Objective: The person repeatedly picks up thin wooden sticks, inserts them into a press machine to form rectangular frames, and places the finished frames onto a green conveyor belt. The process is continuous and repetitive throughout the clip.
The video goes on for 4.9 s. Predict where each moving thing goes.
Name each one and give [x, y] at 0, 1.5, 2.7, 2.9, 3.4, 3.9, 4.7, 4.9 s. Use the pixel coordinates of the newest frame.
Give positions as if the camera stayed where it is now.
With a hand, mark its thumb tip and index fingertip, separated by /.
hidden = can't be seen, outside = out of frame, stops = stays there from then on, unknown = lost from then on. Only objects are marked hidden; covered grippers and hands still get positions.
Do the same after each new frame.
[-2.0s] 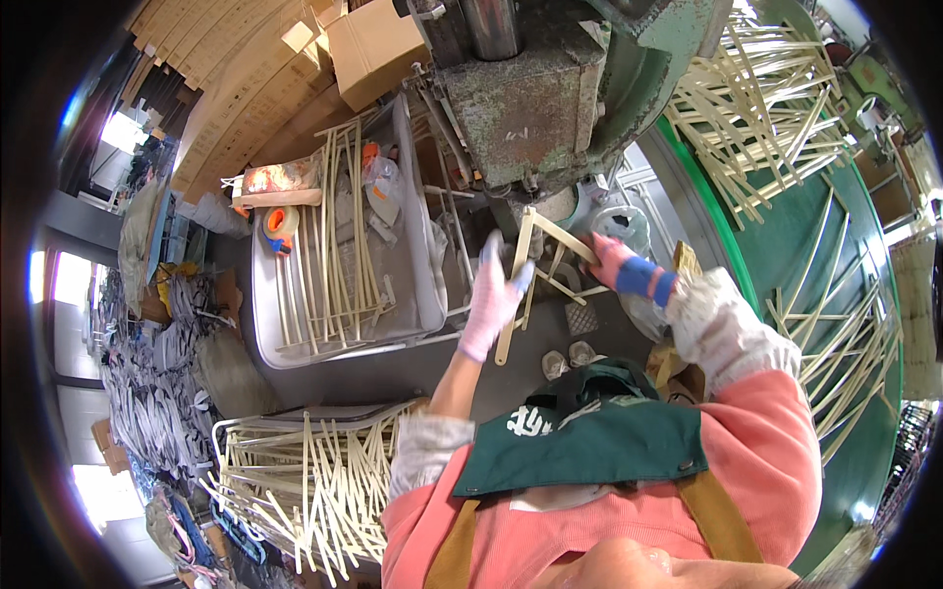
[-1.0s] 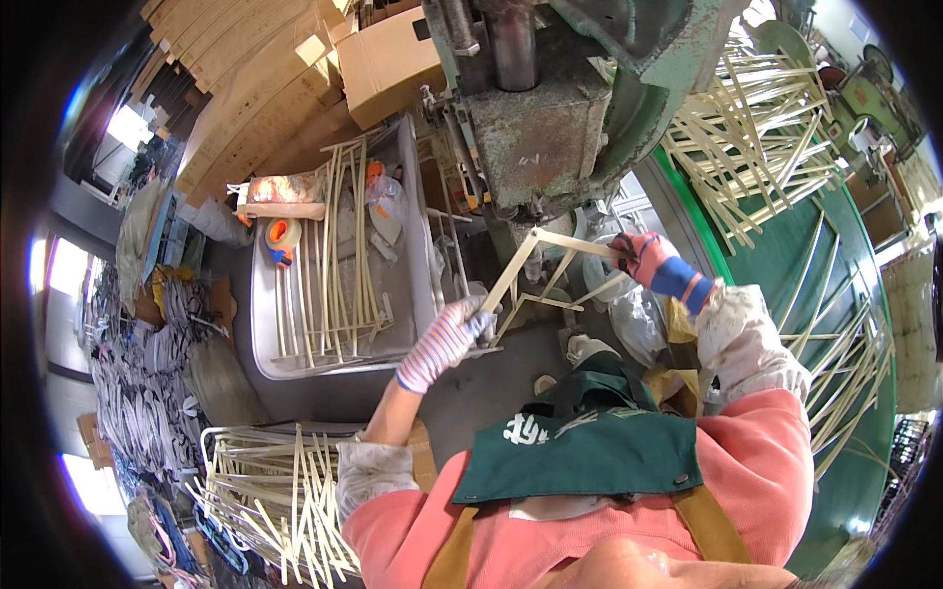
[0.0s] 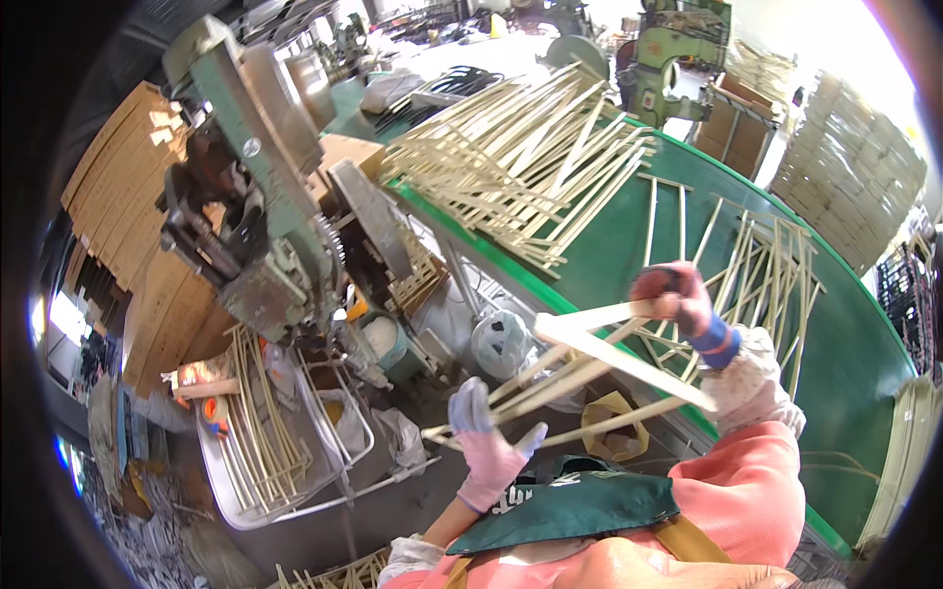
hinged pair of cream stick frames: [567, 371] [519, 99] [550, 144] stops
cream rectangular stick frame: hidden hidden [664, 256] [675, 258] [695, 258] [703, 235] [777, 160] [786, 185]
cream rectangular stick frame: hidden hidden hidden hidden hidden hidden [763, 212] [770, 257]
left hand: [542, 420]/[503, 393] [454, 241]/[451, 230] [617, 336]/[616, 328] [641, 329]/[650, 324] [645, 311]/[639, 291] [693, 258]/[693, 257] [699, 337]/[681, 321] [754, 296]/[731, 235]
right hand: [646, 319]/[628, 297] [463, 107]/[467, 105] [649, 355]/[653, 344] [670, 342]/[669, 335] [686, 328]/[687, 326] [701, 268]/[696, 261] [849, 201]/[833, 183] [902, 240]/[888, 220]

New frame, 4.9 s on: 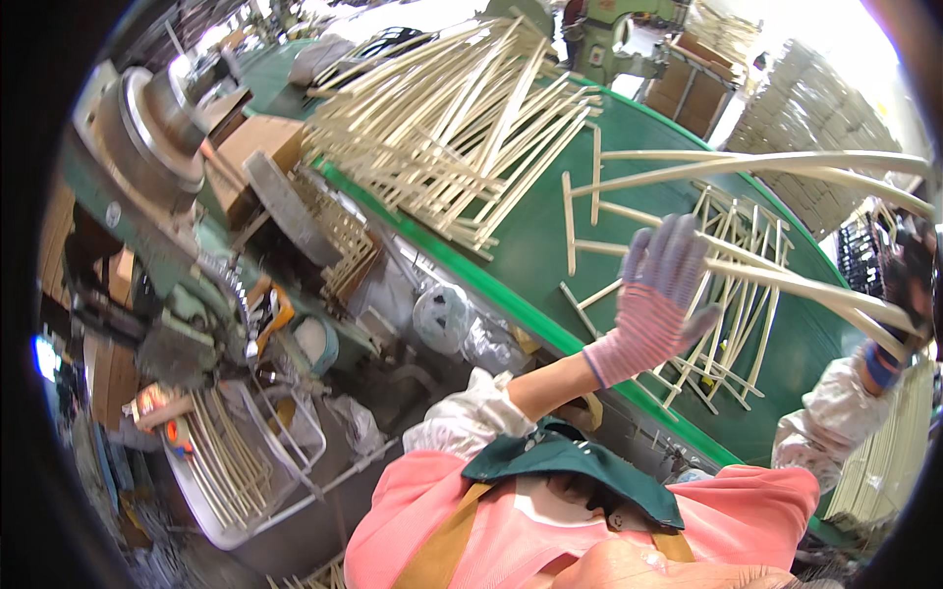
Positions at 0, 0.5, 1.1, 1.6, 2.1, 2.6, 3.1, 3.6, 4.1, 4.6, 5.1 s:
cream rectangular stick frame: [759, 169] [492, 345] [385, 422] [367, 426] [361, 415] [363, 427] [388, 484] [501, 378] [470, 410] [487, 412] [469, 410]
cream rectangular stick frame: [737, 262] [443, 412] [369, 441] [361, 448] [351, 442] [342, 455] [314, 483] [340, 562] [364, 574] [364, 507] [373, 499]
left hand: [714, 311]/[690, 239] [495, 427]/[403, 374] [347, 398]/[354, 398] [339, 406]/[351, 392] [349, 401]/[346, 380] [341, 411]/[339, 405] [267, 550]/[271, 542] [309, 554]/[306, 545] [332, 545]/[343, 543] [357, 502]/[370, 502] [372, 474]/[381, 473]
right hand: [899, 273]/[886, 245] [495, 430]/[494, 414] [370, 431]/[376, 421] [365, 430]/[361, 432] [366, 376]/[364, 376] [361, 350]/[357, 351] [449, 344]/[457, 340] [542, 230]/[541, 234] [470, 412]/[467, 400] [501, 418]/[501, 404] [479, 420]/[480, 409]

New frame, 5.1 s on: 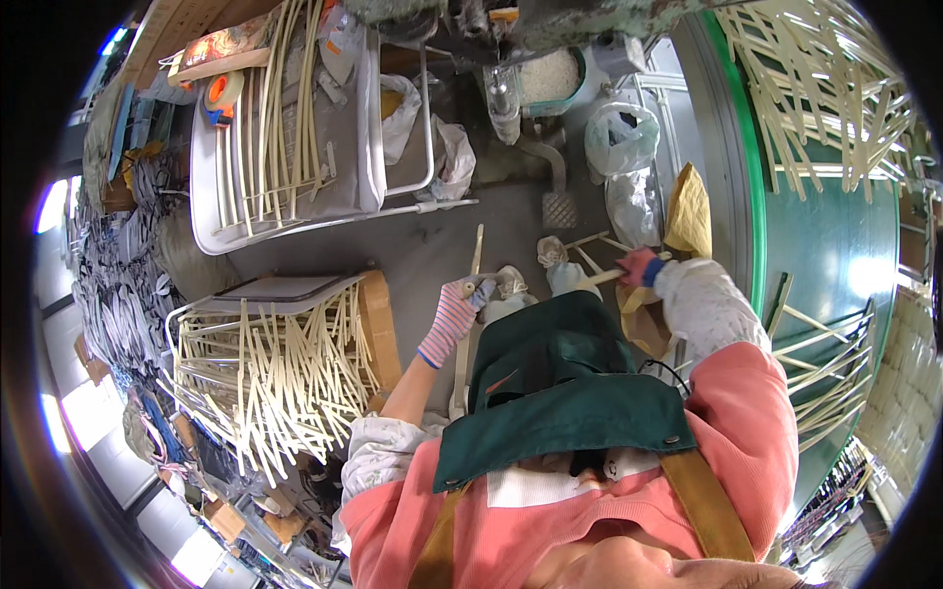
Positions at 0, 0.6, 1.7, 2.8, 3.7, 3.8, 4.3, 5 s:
cream rectangular stick frame: [607, 262] [613, 249] [581, 267] [540, 260] [672, 223] [690, 231] [724, 166] [607, 194]
cream rectangular stick frame: [469, 309] [480, 296] [437, 329] [361, 353] [452, 370] [467, 373] [444, 356] [516, 261]
left hand: [492, 281]/[499, 282] [495, 272]/[504, 275] [429, 308]/[436, 305] [309, 329]/[313, 295] [427, 297]/[433, 283] [435, 302]/[436, 284] [384, 281]/[403, 278] [467, 145]/[472, 153]
right hand: [610, 282]/[618, 271] [646, 264]/[644, 249] [615, 288]/[620, 274] [786, 190]/[778, 192] [892, 179]/[890, 173] [913, 186]/[913, 179] unknown

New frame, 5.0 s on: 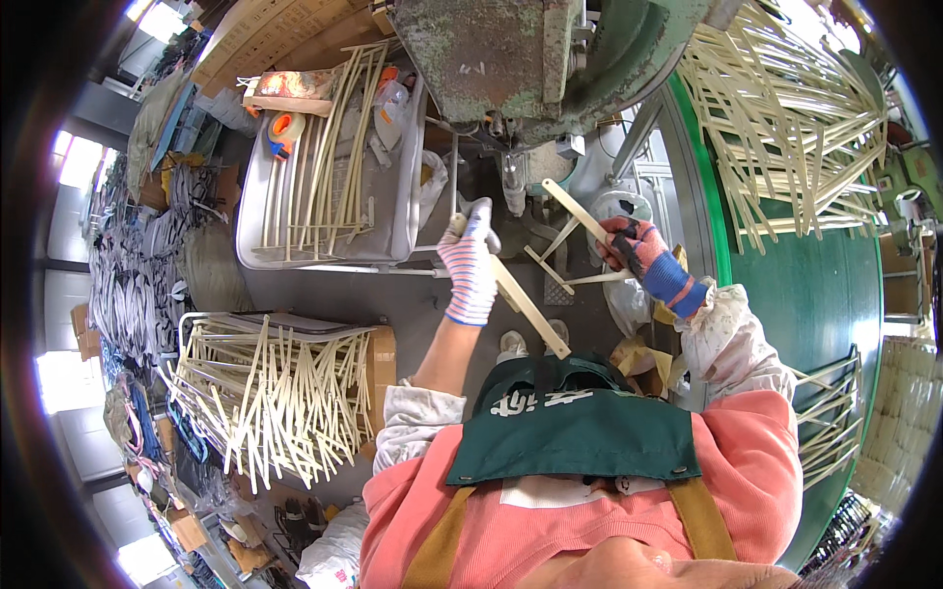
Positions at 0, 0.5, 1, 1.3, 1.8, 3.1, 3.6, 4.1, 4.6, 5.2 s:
cream rectangular stick frame: [582, 247] [548, 213] [552, 214] [543, 214] [519, 213] [534, 213] [534, 213] [534, 213] [542, 219] [549, 211]
cream rectangular stick frame: [513, 292] [514, 262] [484, 278] [442, 293] [467, 291] [453, 294] [461, 257] [474, 250] [478, 241] [474, 238]
left hand: [486, 205]/[489, 211] [517, 177]/[517, 177] [475, 180]/[484, 191] [390, 213]/[405, 212] [406, 204]/[418, 209] [457, 292]/[479, 288] [472, 253]/[484, 245] [485, 248]/[497, 245] [494, 236]/[498, 239] [485, 222]/[500, 224]
right hand: [605, 234]/[595, 230] [571, 216]/[558, 210] [577, 213]/[568, 207] [586, 216]/[570, 205] [557, 291]/[544, 262] [541, 170]/[538, 164] [547, 165]/[546, 158] [536, 162]/[529, 158] [548, 212]/[535, 182] [566, 208]/[541, 178]

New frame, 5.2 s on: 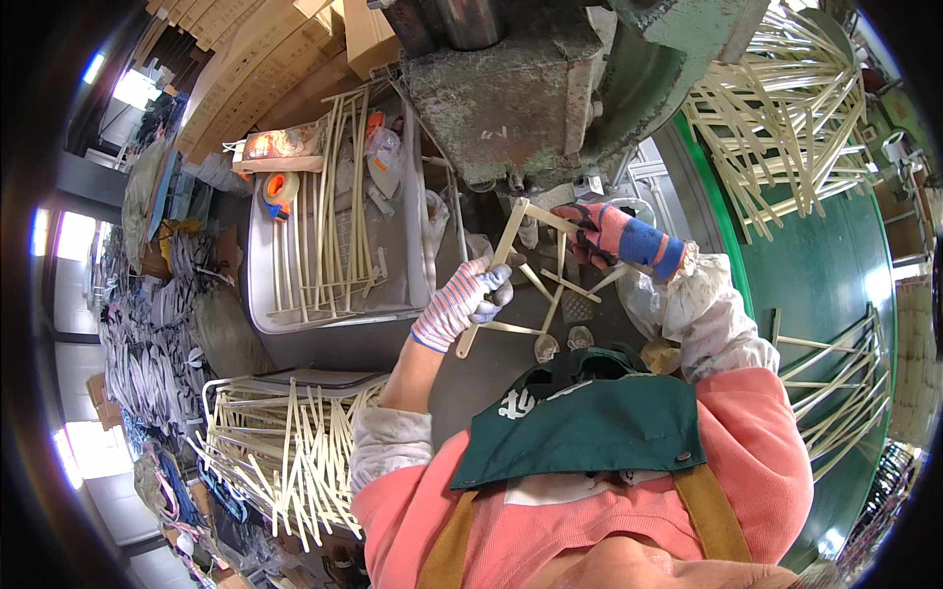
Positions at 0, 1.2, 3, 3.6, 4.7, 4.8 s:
cream rectangular stick frame: [572, 250] [560, 248] [567, 382] [598, 300] [568, 269] [568, 269]
cream rectangular stick frame: [498, 283] [496, 263] [524, 435] [539, 333] [516, 294] [515, 293]
left hand: [506, 266]/[520, 264] [486, 268]/[492, 285] [426, 448]/[416, 443] [529, 274]/[540, 282] [537, 252]/[535, 252] [536, 251]/[533, 250]
right hand: [581, 238]/[552, 210] [597, 248]/[580, 243] [653, 352]/[643, 341] [608, 281]/[598, 265] [543, 183]/[537, 178] [546, 181]/[537, 178]

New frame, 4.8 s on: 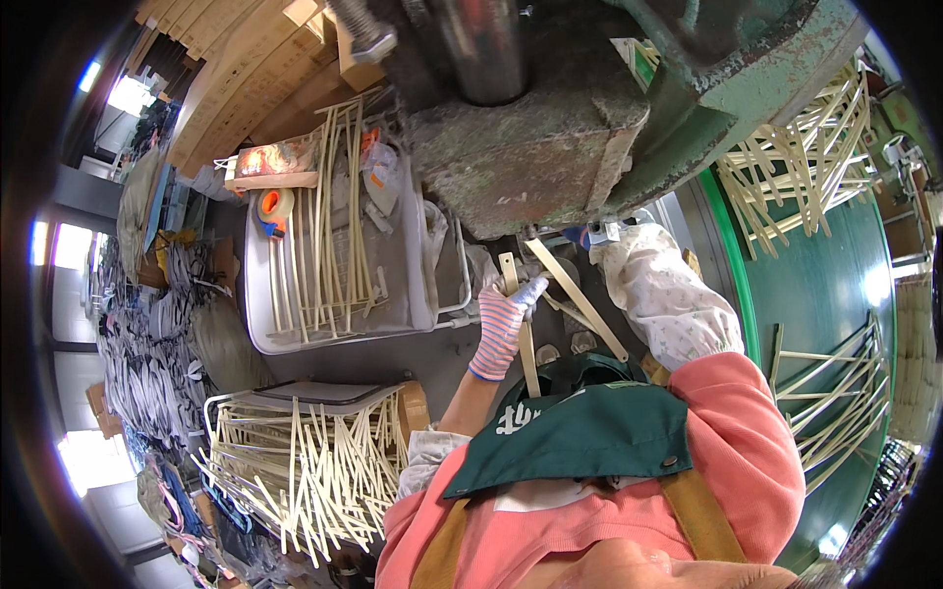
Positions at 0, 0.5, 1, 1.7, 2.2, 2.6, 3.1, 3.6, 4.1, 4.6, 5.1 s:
cream rectangular stick frame: [575, 300] [575, 300] [575, 300] [590, 297] [576, 288] [575, 293] [579, 298] [565, 278] [571, 279] [580, 296] [624, 341]
cream rectangular stick frame: [522, 324] [524, 318] [531, 316] [510, 313] [494, 307] [487, 307] [495, 307] [507, 304] [495, 299] [506, 309] [500, 363]
left hand: [542, 281]/[539, 279] [517, 272]/[519, 258] [522, 263]/[525, 246] [524, 245]/[532, 250] [522, 246]/[528, 268] [527, 252]/[532, 262] [532, 255]/[538, 244] [514, 307]/[523, 313] [490, 303]/[497, 320] [495, 333]/[492, 326] [471, 388]/[462, 367]
right hand: [551, 202]/[541, 198] [565, 226]/[545, 225] [549, 237]/[536, 225] [537, 228]/[539, 261] [533, 236]/[527, 250] [534, 240]/[532, 256] [547, 254]/[546, 233] [586, 288]/[580, 284] [597, 275]/[594, 282] [616, 302]/[615, 294] [652, 344]/[657, 322]

